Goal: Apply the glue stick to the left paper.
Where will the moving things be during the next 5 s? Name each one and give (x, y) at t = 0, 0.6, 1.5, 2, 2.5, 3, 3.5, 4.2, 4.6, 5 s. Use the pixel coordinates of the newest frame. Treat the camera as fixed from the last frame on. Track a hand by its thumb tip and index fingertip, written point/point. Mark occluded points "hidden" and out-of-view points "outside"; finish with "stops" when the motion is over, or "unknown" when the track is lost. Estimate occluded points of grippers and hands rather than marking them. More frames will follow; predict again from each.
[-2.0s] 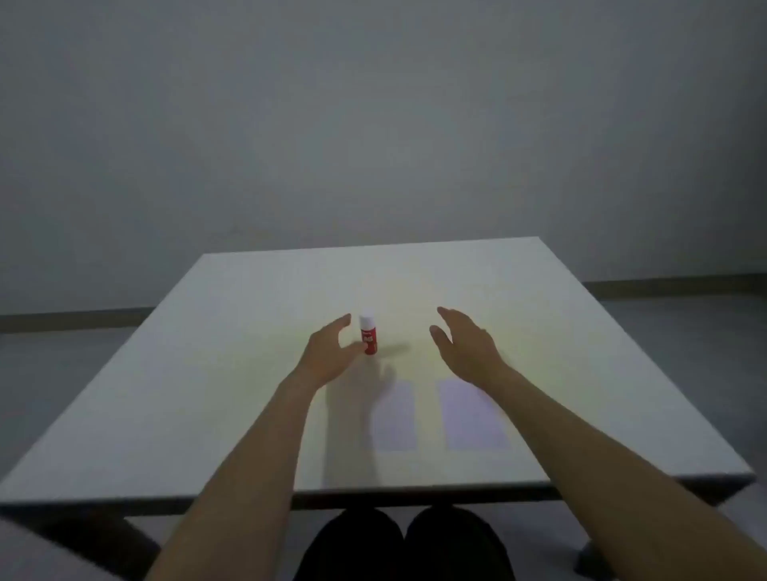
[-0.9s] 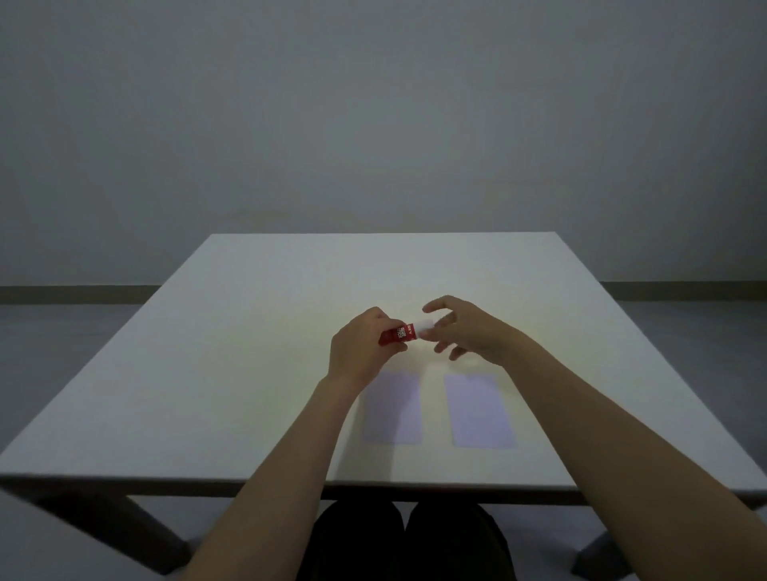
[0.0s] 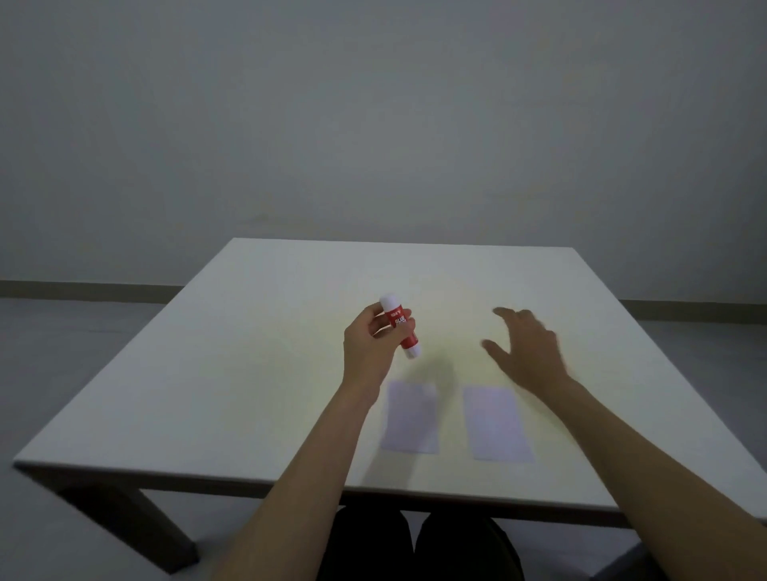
red glue stick: (401, 326) (420, 307) (414, 316) (415, 323) (439, 345) (418, 381) (434, 378) (422, 427) (445, 406) (462, 414)
left hand: (410, 323)/(403, 309) (427, 301)/(415, 291) (421, 311)/(411, 301) (419, 319)/(414, 310) (387, 384)/(385, 336) (396, 432)/(399, 374) stops
right hand: (485, 343)/(496, 311) (443, 314)/(431, 334) (433, 326)/(445, 352) (433, 327)/(440, 359) (443, 343)/(435, 338) (414, 374)/(414, 368) (429, 372)/(426, 367) (415, 428)/(406, 423) (439, 401)/(434, 396) (461, 408)/(453, 403)

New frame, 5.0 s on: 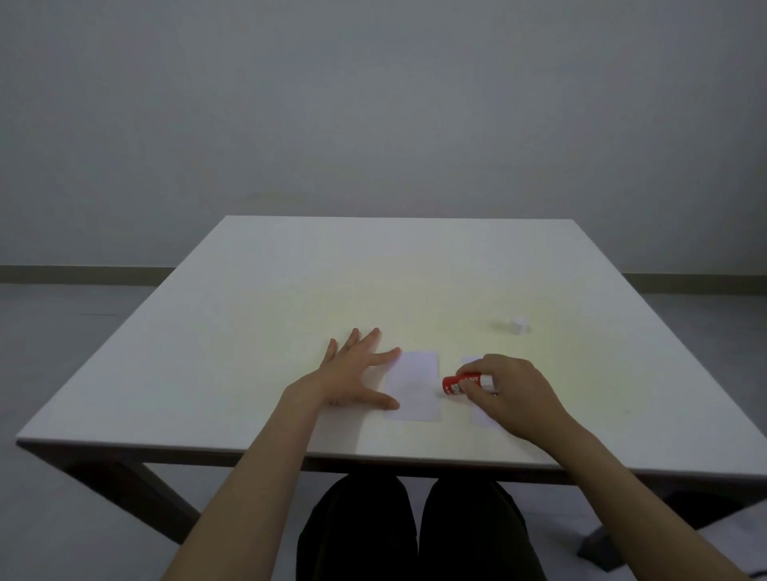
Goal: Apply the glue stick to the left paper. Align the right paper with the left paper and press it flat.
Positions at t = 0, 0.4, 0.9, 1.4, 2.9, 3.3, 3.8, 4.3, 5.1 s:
red glue stick: (464, 383) (475, 360) (464, 359) (379, 308) (355, 312) stops
paper slip with printed text and logo: (412, 386) (412, 386) (412, 386) (412, 386) (406, 363) (453, 331) (477, 336) (502, 362) (503, 381)
left hand: (398, 404)/(398, 346) (398, 399)/(395, 343) (389, 364)/(390, 331) (381, 302)/(382, 305) (353, 302)/(342, 292) (437, 349)/(444, 362) (446, 342)/(452, 347) (471, 362)/(474, 368) (469, 379)/(473, 387)
right hand: (462, 377)/(454, 373) (481, 355)/(469, 347) (476, 355)/(462, 350) (386, 329)/(402, 305) (409, 388)/(413, 396) (491, 333)/(485, 332) (507, 360)/(511, 373) (528, 356)/(523, 380) (518, 388)/(526, 400)

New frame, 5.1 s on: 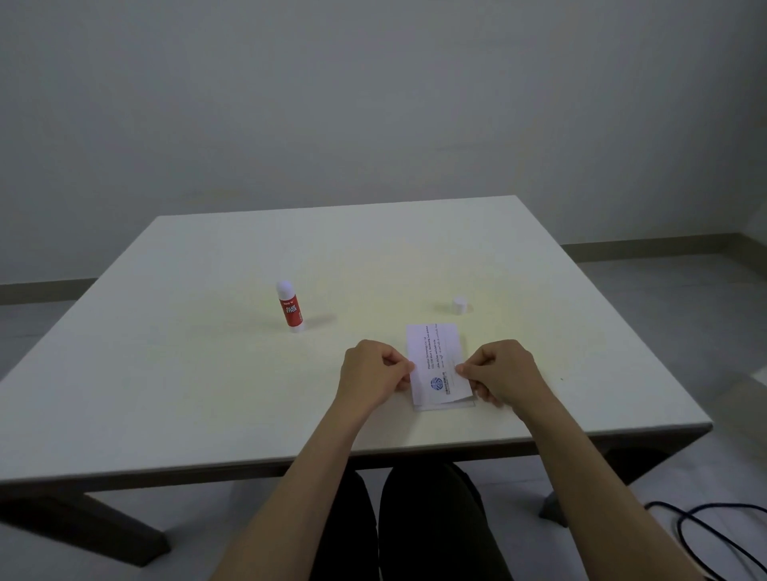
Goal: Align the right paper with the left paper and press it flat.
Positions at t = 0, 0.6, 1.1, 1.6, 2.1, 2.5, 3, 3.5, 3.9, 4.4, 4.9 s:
paper slip with printed text and logo: (439, 364) (437, 367) (439, 368) (438, 371) (441, 372) (438, 374) (428, 373) (384, 373) (377, 371) (373, 376) (373, 376)
left hand: (410, 365)/(413, 373) (409, 368)/(410, 376) (409, 369)/(409, 377) (409, 375)/(409, 382) (436, 381)/(424, 328) (441, 399)/(429, 342) (431, 397)/(420, 339) (384, 399)/(379, 341) (383, 404)/(372, 336) (383, 403)/(373, 335) (379, 397)/(373, 336)
right hand: (459, 368)/(467, 379) (459, 374)/(469, 381) (461, 374)/(470, 382) (463, 377)/(474, 382) (458, 378)/(480, 366) (461, 373)/(470, 378) (464, 379)/(450, 385) (420, 379)/(411, 390) (376, 414)/(380, 363) (397, 446)/(392, 382) (362, 419)/(365, 367)

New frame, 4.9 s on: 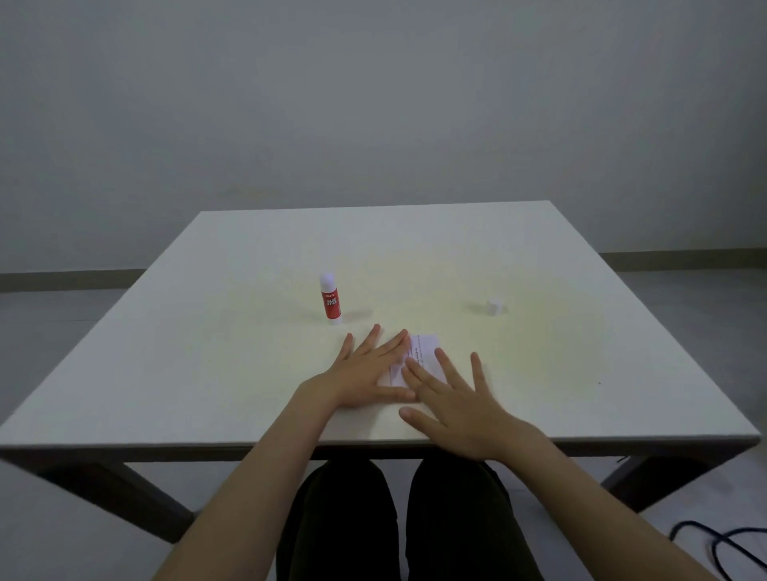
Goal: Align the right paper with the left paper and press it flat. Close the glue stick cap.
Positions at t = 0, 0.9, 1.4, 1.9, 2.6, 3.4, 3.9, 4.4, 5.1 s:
red glue stick: (331, 300) (331, 300) (331, 300) (331, 300) (331, 300) (348, 296) (390, 284) (400, 292) (397, 289)
left hand: (415, 391)/(409, 332) (409, 401)/(404, 329) (409, 401)/(404, 328) (410, 400)/(404, 328) (409, 401)/(405, 328) (352, 291)/(361, 304) (391, 278)/(399, 266) (401, 288)/(407, 275) (400, 286)/(403, 274)
right hand: (401, 409)/(402, 361) (411, 373)/(412, 329) (435, 433)/(430, 365) (430, 395)/(434, 371) (418, 373)/(416, 333) (431, 338)/(440, 300) (406, 293)/(393, 317) (423, 288)/(389, 327) (414, 302)/(409, 313)

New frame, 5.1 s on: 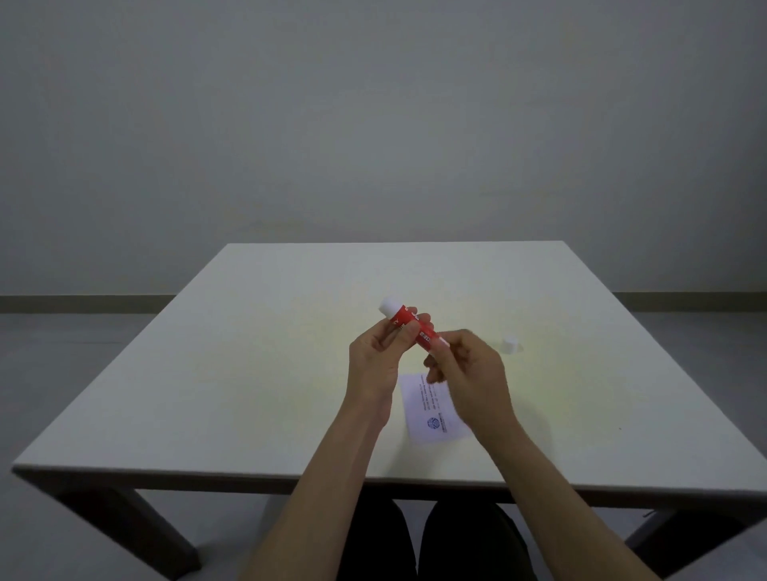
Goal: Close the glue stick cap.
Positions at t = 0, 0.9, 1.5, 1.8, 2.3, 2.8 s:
red glue stick: (415, 326) (411, 349) (415, 362) (406, 366) (364, 345) (360, 341)
white glue stick cap: (511, 345) (455, 335) (431, 343) (424, 350) (360, 324) (358, 322)
left hand: (418, 323)/(421, 312) (421, 355)/(417, 336) (428, 367)/(426, 344) (422, 373)/(418, 350) (379, 343)/(359, 340) (373, 354)/(361, 350)
right hand: (431, 340)/(426, 350) (451, 330)/(451, 326) (422, 341)/(424, 339) (417, 343)/(417, 335) (447, 344)/(455, 369) (441, 361)/(447, 378)

